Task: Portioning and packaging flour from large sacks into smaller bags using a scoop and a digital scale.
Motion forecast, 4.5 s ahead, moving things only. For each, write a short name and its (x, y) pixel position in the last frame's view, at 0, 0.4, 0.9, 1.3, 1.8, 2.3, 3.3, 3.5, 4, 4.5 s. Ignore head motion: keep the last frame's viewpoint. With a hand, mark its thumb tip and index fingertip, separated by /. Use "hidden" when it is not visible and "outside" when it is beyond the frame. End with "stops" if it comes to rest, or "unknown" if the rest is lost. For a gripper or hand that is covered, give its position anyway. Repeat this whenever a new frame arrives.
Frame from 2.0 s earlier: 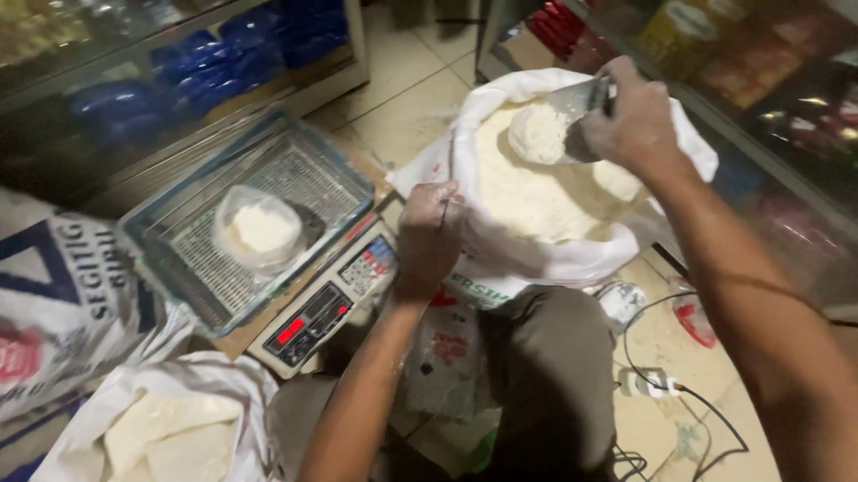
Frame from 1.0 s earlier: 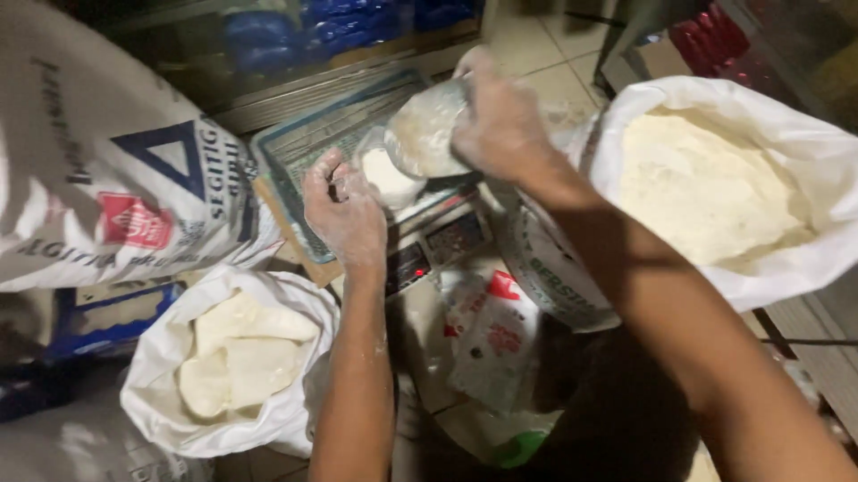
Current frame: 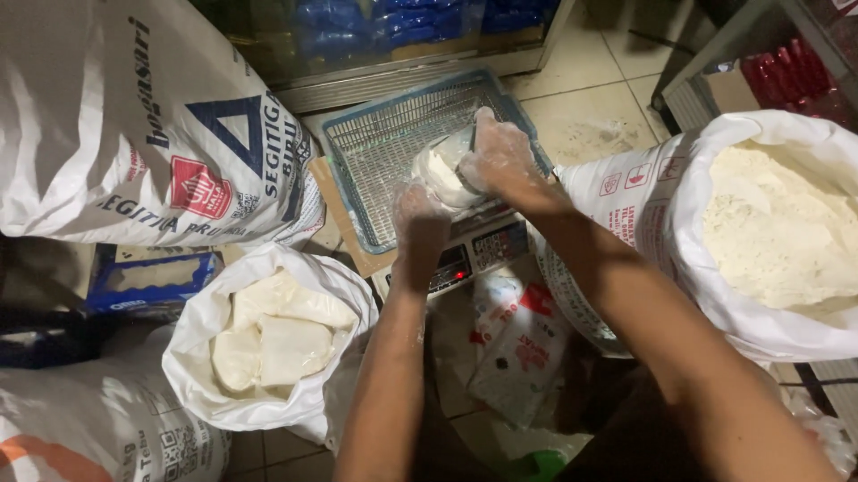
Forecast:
metal flour scoop: (453, 158) (477, 158) (489, 158) (504, 151) (694, 137) (812, 199) (482, 149) (470, 154) (461, 151) (470, 154)
left hand: (442, 188)/(439, 196) (421, 182)/(423, 176) (408, 180)/(419, 172) (417, 153)/(420, 138) (588, 159)/(586, 161) (675, 204)/(664, 219) (417, 195)/(398, 154) (438, 200)/(425, 185) (435, 188)/(427, 183) (426, 197)/(421, 171)
right hand: (469, 160)/(481, 132) (508, 155)/(510, 138) (527, 159)/(525, 143) (546, 168)/(565, 121) (735, 160)/(758, 132) (848, 195)/outside (518, 147)/(511, 114) (488, 158)/(493, 121) (483, 154)/(490, 128) (493, 160)/(498, 142)

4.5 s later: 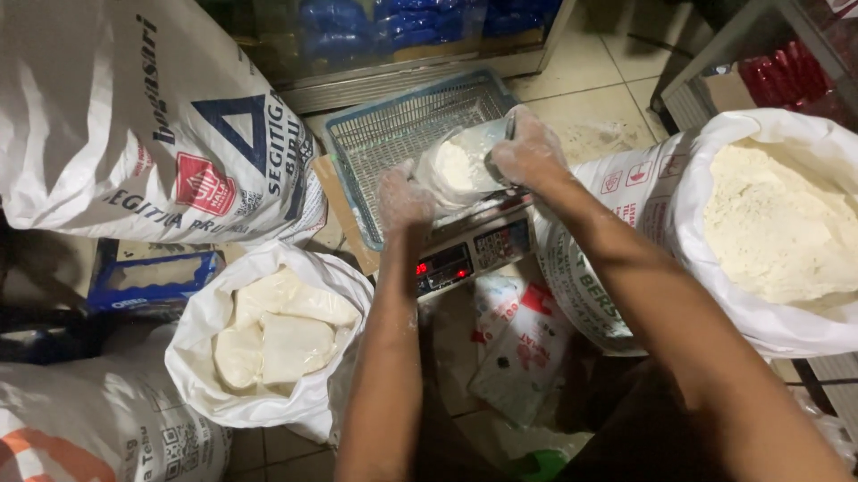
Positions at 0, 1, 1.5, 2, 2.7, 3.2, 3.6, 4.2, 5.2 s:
metal flour scoop: (473, 155) (497, 155) (694, 135) (800, 198) (644, 125) (473, 154) (468, 153) (479, 159) (512, 147)
left hand: (429, 197)/(424, 172) (406, 151)/(408, 138) (572, 149)/(572, 137) (667, 197)/(665, 208) (554, 159)/(577, 165) (424, 184)/(426, 166) (440, 192)/(439, 185) (422, 180)/(414, 159) (420, 139)/(417, 122)
right hand: (496, 161)/(501, 143) (538, 167)/(545, 141) (733, 154)/(759, 130) (823, 199)/(850, 182) (703, 125)/(704, 86) (485, 142)/(492, 122) (485, 159)/(494, 131) (500, 162)/(500, 149) (552, 162)/(567, 136)

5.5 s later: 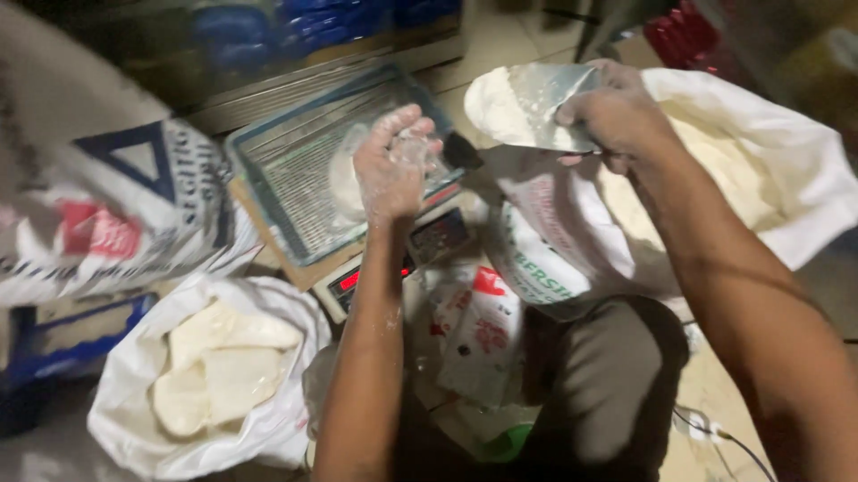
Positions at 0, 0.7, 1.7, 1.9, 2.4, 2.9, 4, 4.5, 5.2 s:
metal flour scoop: (530, 106) (716, 126) (374, 156) (371, 158) (371, 159) (384, 163) (392, 160) (404, 156) (667, 112)
small clear plastic bag of flour: (349, 177) (349, 177) (362, 179) (367, 181) (364, 184) (372, 184) (359, 189) (363, 181) (363, 181)
left hand: (416, 129)/(415, 113) (574, 167)/(580, 175) (354, 196)/(349, 198) (374, 203)/(353, 194) (367, 202)/(353, 197) (342, 191)/(334, 162) (295, 160)/(311, 156) (300, 150)/(316, 161) (519, 145)/(531, 139)
right hand: (564, 116)/(569, 87) (732, 128)/(743, 115) (389, 160)/(380, 131) (388, 162)/(386, 136) (386, 164)/(385, 142) (423, 161)/(416, 138) (426, 166)/(426, 131) (439, 165)/(452, 144) (698, 128)/(714, 100)

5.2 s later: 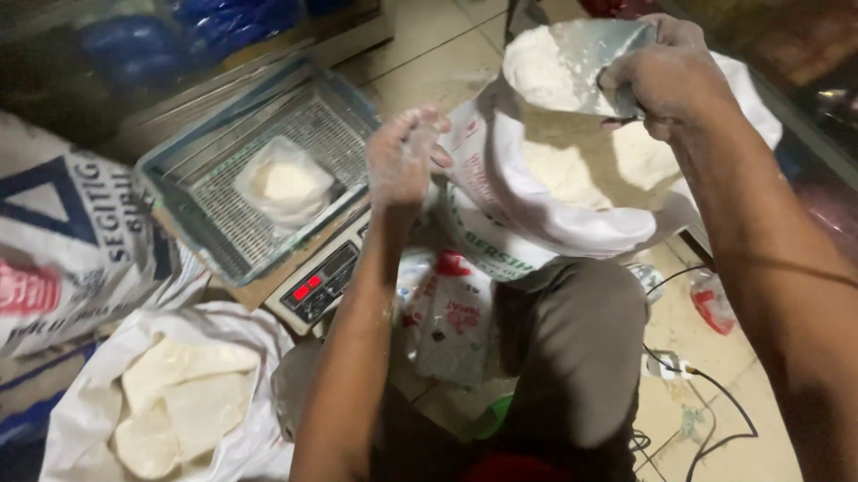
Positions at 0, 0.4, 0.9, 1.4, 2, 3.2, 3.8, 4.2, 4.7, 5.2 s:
metal flour scoop: (574, 67) (625, 94) (591, 49) (293, 154) (286, 169) (305, 157) (304, 156) (315, 153) (337, 129) (563, 72)
left hand: (429, 124)/(440, 117) (495, 140)/(507, 130) (443, 153)/(458, 135) (210, 182)/(205, 163) (282, 206)/(267, 197) (240, 221)/(208, 177) (241, 216)/(214, 175) (242, 204)/(214, 168) (210, 158)/(208, 136) (438, 118)/(444, 82)
right hand: (605, 80)/(616, 48) (625, 97)/(654, 73) (652, 47)/(657, 31) (331, 136)/(305, 112) (298, 162)/(290, 137) (347, 154)/(324, 130) (342, 161)/(322, 130) (355, 160)/(361, 111) (375, 135)/(390, 97) (601, 84)/(610, 43)

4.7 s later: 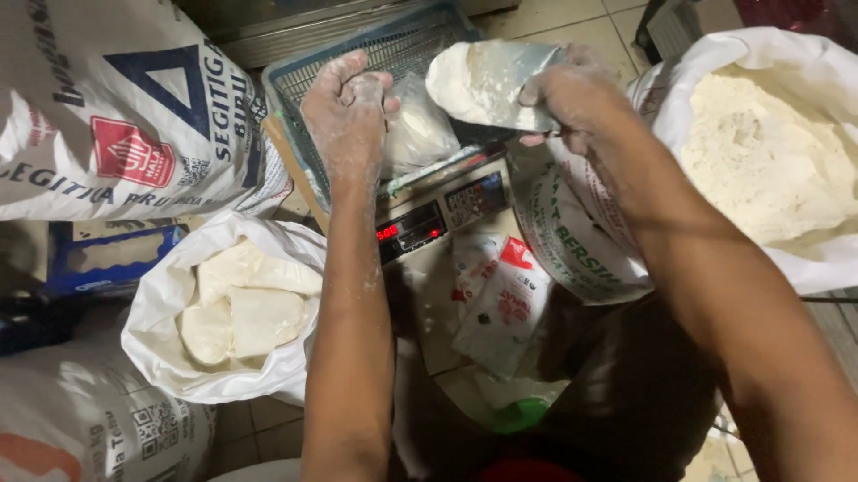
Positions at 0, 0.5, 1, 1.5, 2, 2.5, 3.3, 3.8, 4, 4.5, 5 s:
metal flour scoop: (493, 84) (774, 82) (835, 134) (790, 157) (774, 153) stops
small clear plastic bag of flour: (418, 131) (418, 131) (418, 131) (418, 131) (420, 128) (425, 120) (405, 120) (407, 122) (407, 117) (399, 110) (396, 119)
left hand: (366, 81)/(370, 58) (611, 99)/(636, 60) (717, 161)/(742, 138) (562, 79)/(584, 60) (399, 108)/(362, 97) (423, 105)/(398, 98) (348, 110)/(339, 74) (362, 121)/(361, 99) (357, 110)/(358, 85) (333, 77)/(347, 74) (405, 124)/(336, 70)
right hand: (532, 101)/(555, 64) (806, 107)/(838, 62) (810, 122)/(852, 121) (786, 164)/(798, 92) (452, 105)/(458, 76) (420, 107)/(418, 97) (436, 71)/(434, 77) (439, 63)/(445, 35) (442, 62)/(445, 25) (448, 62)/outside (406, 91)/(406, 86)

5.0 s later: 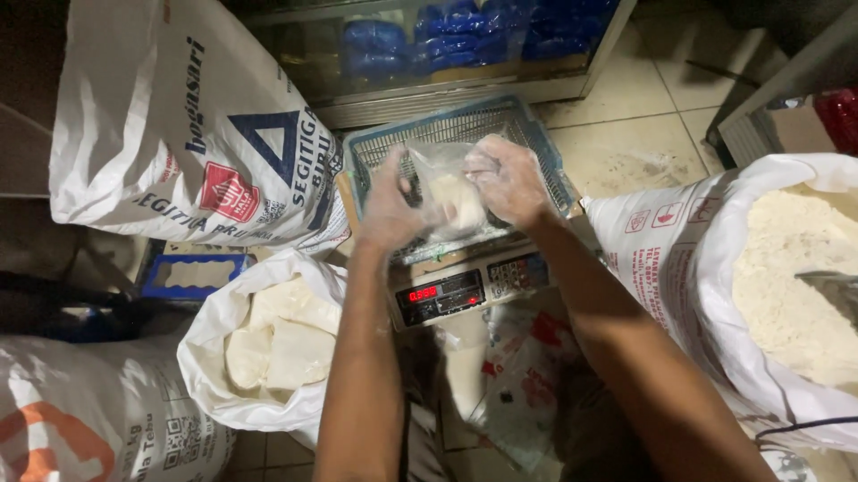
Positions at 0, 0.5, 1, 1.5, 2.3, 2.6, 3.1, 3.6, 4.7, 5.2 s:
small clear plastic bag of flour: (452, 198) (460, 209) (457, 203) (458, 206) (453, 205) (439, 213) (455, 191) (453, 200) (456, 182) (460, 177)
left hand: (459, 203)/(407, 150) (459, 209)/(450, 200) (440, 190)/(448, 186) (458, 184)/(438, 149) (459, 201)/(454, 192) (463, 208)/(441, 197) (457, 188)/(446, 194) (454, 190)/(449, 191) (447, 176)/(430, 166) (449, 165)/(443, 187)
right hand: (466, 172)/(467, 167) (464, 211)/(463, 185) (453, 194)/(461, 185) (457, 182)/(462, 162) (446, 218)/(444, 217) (465, 232)/(470, 233) (439, 182)/(436, 190) (439, 204)/(432, 203) (419, 208)/(416, 212) (435, 272)/(426, 282)

